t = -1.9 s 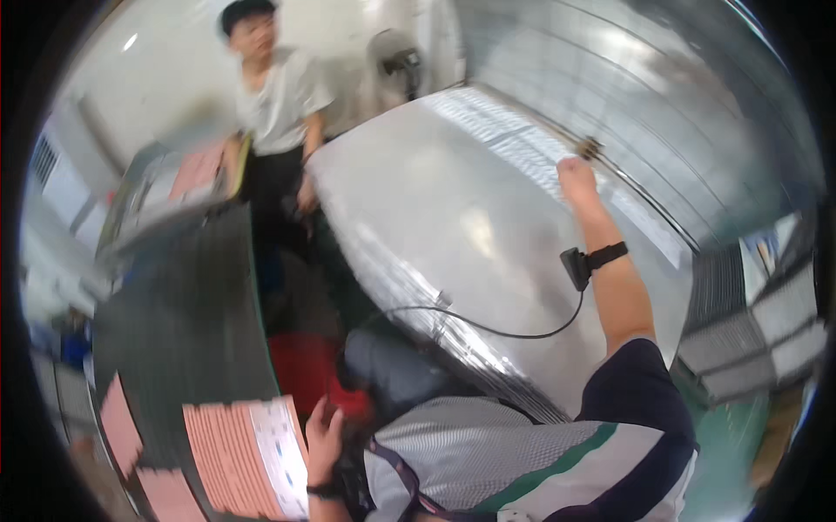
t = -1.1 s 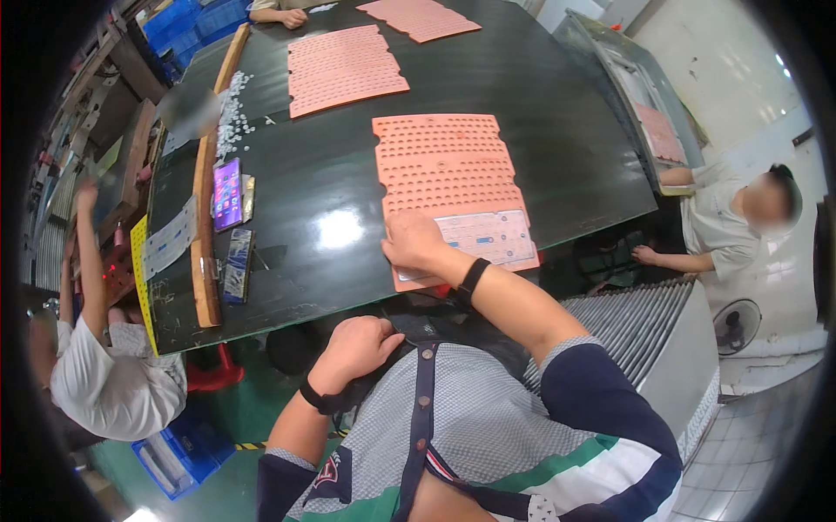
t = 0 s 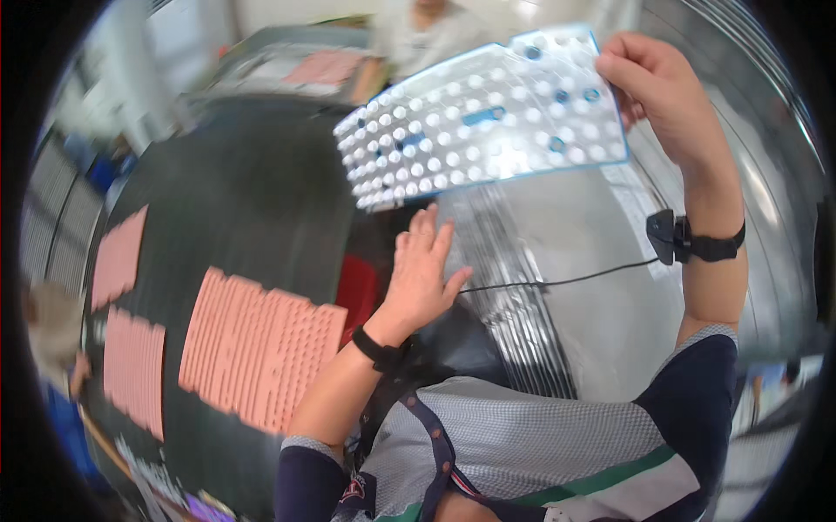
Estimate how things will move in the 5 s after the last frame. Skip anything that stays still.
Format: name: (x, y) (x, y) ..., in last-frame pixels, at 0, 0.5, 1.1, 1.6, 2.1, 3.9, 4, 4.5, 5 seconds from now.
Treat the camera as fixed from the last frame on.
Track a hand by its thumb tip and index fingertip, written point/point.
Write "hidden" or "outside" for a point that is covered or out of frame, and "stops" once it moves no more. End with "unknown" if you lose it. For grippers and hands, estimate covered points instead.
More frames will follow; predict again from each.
pink perforated tray: (259, 350) (259, 350) (259, 350) (259, 350) (239, 367) (106, 209) stops
pink perforated tray: (135, 368) (135, 368) (135, 368) (135, 368) (135, 368) (191, 380) (208, 379) (200, 388) (200, 388)
clear keyboard membrane sheet: (481, 120) (643, 317) (665, 329) (696, 318) hidden hidden hidden hidden hidden
left hand: (463, 274)/(449, 224) (597, 342)/(620, 302) (459, 316)/(477, 270) (427, 340)/(436, 304) (340, 400)/(310, 379) (267, 436)/(232, 438) (275, 467)/(254, 467) (304, 506)/(312, 513) (297, 518)/outside
right hand: (591, 71)/(593, 89) (697, 345)/(694, 348) (688, 369)/(686, 369) (725, 271)/(718, 282) (317, 229)/(317, 219) (254, 359)/(227, 335) (275, 350)/(241, 327) outside outside

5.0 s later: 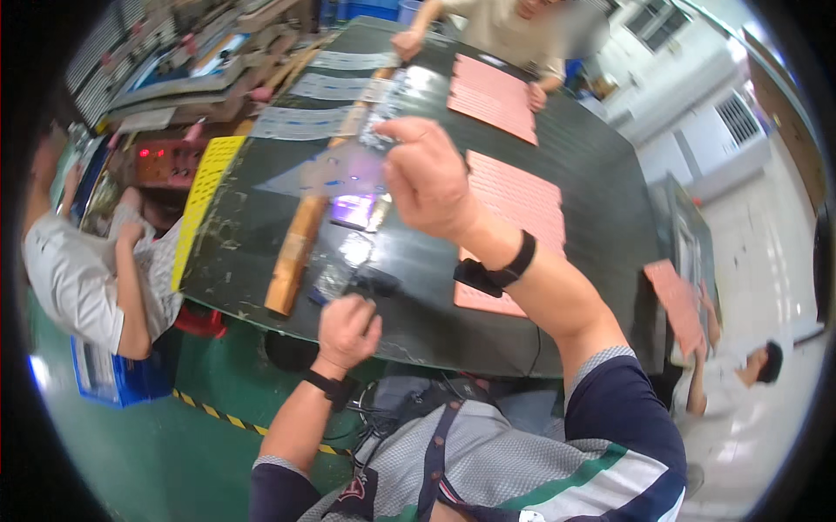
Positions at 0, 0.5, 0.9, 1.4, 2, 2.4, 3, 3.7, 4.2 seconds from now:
clear keyboard membrane sheet: (327, 172) (525, 268) (496, 277) (496, 280) (518, 317) stops
clear keyboard membrane sheet: (303, 123) (303, 123) (303, 123) (303, 123) (303, 123) (313, 123) (365, 106) (514, 234) (498, 236)
left hand: (373, 315)/(363, 303) (444, 256)/(448, 256) (443, 262)/(432, 251) (459, 304)/(444, 266) (444, 313)/(432, 271) (415, 338)/(405, 300) (408, 331)/(399, 293) (450, 225)/(448, 223) (456, 238)/(444, 216)
right hand: (391, 167)/(396, 163) (599, 271)/(593, 271) (549, 285)/(547, 286) (545, 287)/(548, 287) (549, 265)/(556, 259) (381, 144)/(380, 133) (409, 105)/(411, 98) (573, 241)/(570, 241) (550, 246)/(549, 247)

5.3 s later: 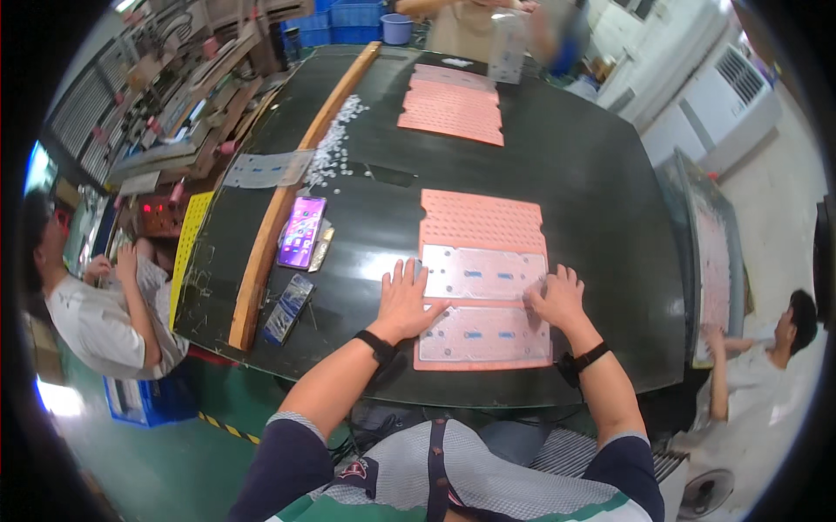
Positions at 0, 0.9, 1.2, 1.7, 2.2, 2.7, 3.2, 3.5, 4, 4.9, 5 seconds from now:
clear keyboard membrane sheet: (268, 170) (262, 166) (361, 150) (513, 220) (611, 169) (542, 189) (481, 227) (486, 228) (482, 225) (517, 257) (517, 257)
left hand: (443, 303)/(419, 267) (364, 344)/(352, 313) (361, 318)/(346, 285) (430, 224)/(429, 224) (434, 229)/(432, 220) (448, 207)/(459, 209) (418, 226)/(415, 228) (435, 242)/(418, 218) (441, 249)/(418, 217) (474, 279)/(452, 238) (472, 276)/(451, 235)
right hand: (529, 288)/(542, 270) (317, 159)/(316, 155) (448, 117)/(451, 119) (578, 221)/(571, 220) (636, 161)/(637, 165) (623, 178)/(614, 177) (538, 232)/(537, 234) (536, 232)/(537, 233) (532, 233)/(536, 234) (494, 266)/(507, 237) (508, 274)/(524, 247)

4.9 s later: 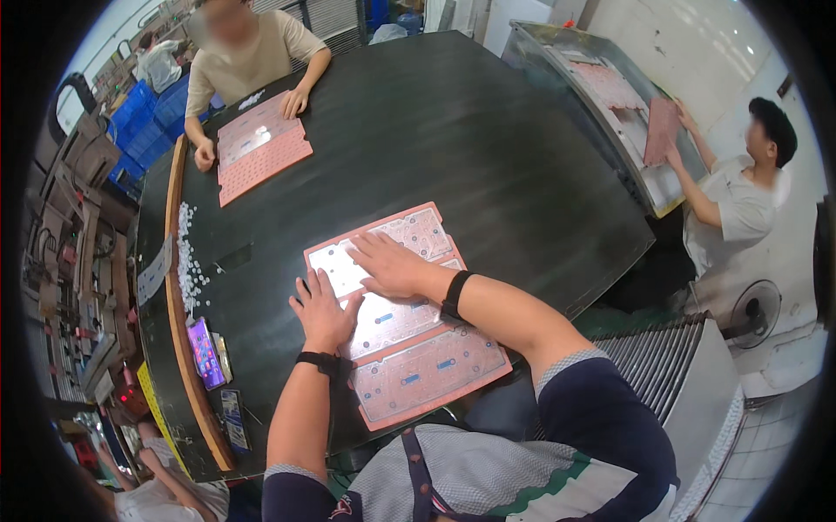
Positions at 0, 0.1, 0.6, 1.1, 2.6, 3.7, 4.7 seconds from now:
clear keyboard membrane sheet: (427, 372) (427, 372) (427, 372) (427, 372) (427, 372) (448, 338) (719, 395)
left hand: (358, 296)/(317, 272) (355, 294)/(314, 271) (421, 247)/(389, 223) (359, 300)/(329, 276) (439, 373)/(402, 334) (361, 395)/(330, 370) (484, 425)/(493, 405)
right hand: (364, 274)/(358, 238) (387, 268)/(387, 231) (410, 253)/(418, 209) (388, 285)/(395, 247) (454, 341)/(471, 293) (465, 291)/(471, 298) (713, 428)/(712, 424)

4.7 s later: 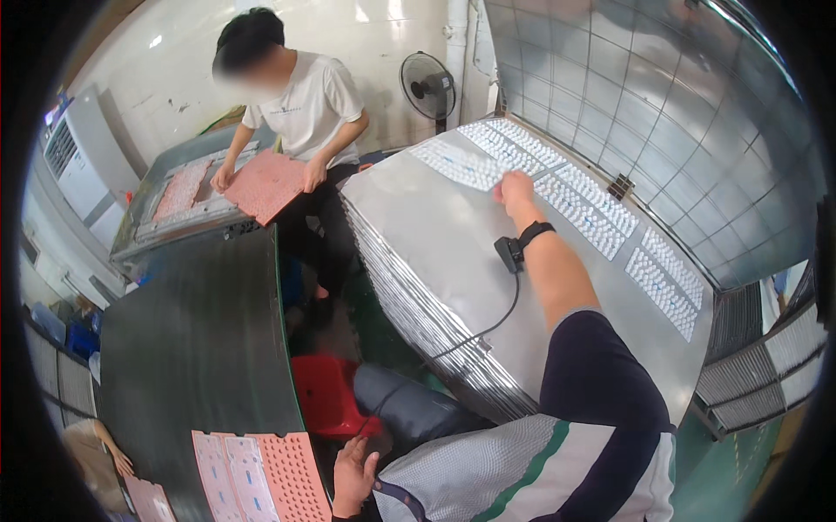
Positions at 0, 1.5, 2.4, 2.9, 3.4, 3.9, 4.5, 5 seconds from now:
clear keyboard membrane sheet: (248, 479) (256, 471) (282, 299) (549, 248) (551, 237) hidden hidden hidden
clear keyboard membrane sheet: (213, 478) (213, 478) (213, 478) (213, 478) (213, 478) (213, 478) (224, 468) (212, 460)
left hand: (376, 457)/(364, 441) outside (364, 364)/(320, 334) (477, 314)/(466, 266) (393, 383)/(379, 343) (330, 441)/(305, 417) outside outside
right hand: (502, 171)/(497, 172) (262, 514)/(260, 507) (315, 218)/(329, 233) (623, 274)/(619, 277) (602, 266)/(597, 269) (367, 311)/(370, 302) (239, 521)/(232, 509) (184, 467)/(185, 461)

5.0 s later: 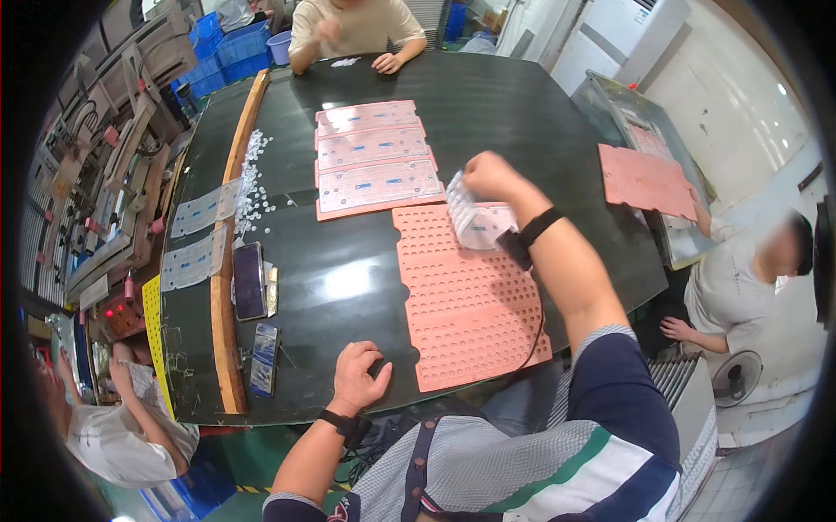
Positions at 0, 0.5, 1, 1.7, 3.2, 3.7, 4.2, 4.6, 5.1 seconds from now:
pink perforated tray: (468, 295) (468, 295) (468, 295) hidden (535, 261) (598, 229) stops
pink perforated tray: (376, 157) (376, 157) (376, 157) hidden (377, 158) (376, 165) (437, 266) (451, 281) (451, 281)
clear keyboard membrane sheet: (473, 218) (617, 201) (657, 496) outside hidden hidden hidden hidden hidden
left hand: (387, 366)/(379, 360) (522, 349)/(525, 332) (603, 488)/(636, 472) (584, 489)/(617, 491) (356, 235)/(333, 202) (359, 235)/(327, 205) (511, 345)/(488, 302) (438, 351)/(407, 310) (426, 335)/(387, 302)
right hand: (467, 182)/(467, 181) (660, 185)/(658, 186) outside outside (484, 306)/(479, 280) (411, 226)/(426, 190) (486, 348)/(499, 304) (470, 351)/(488, 320) (488, 318)/(510, 284)

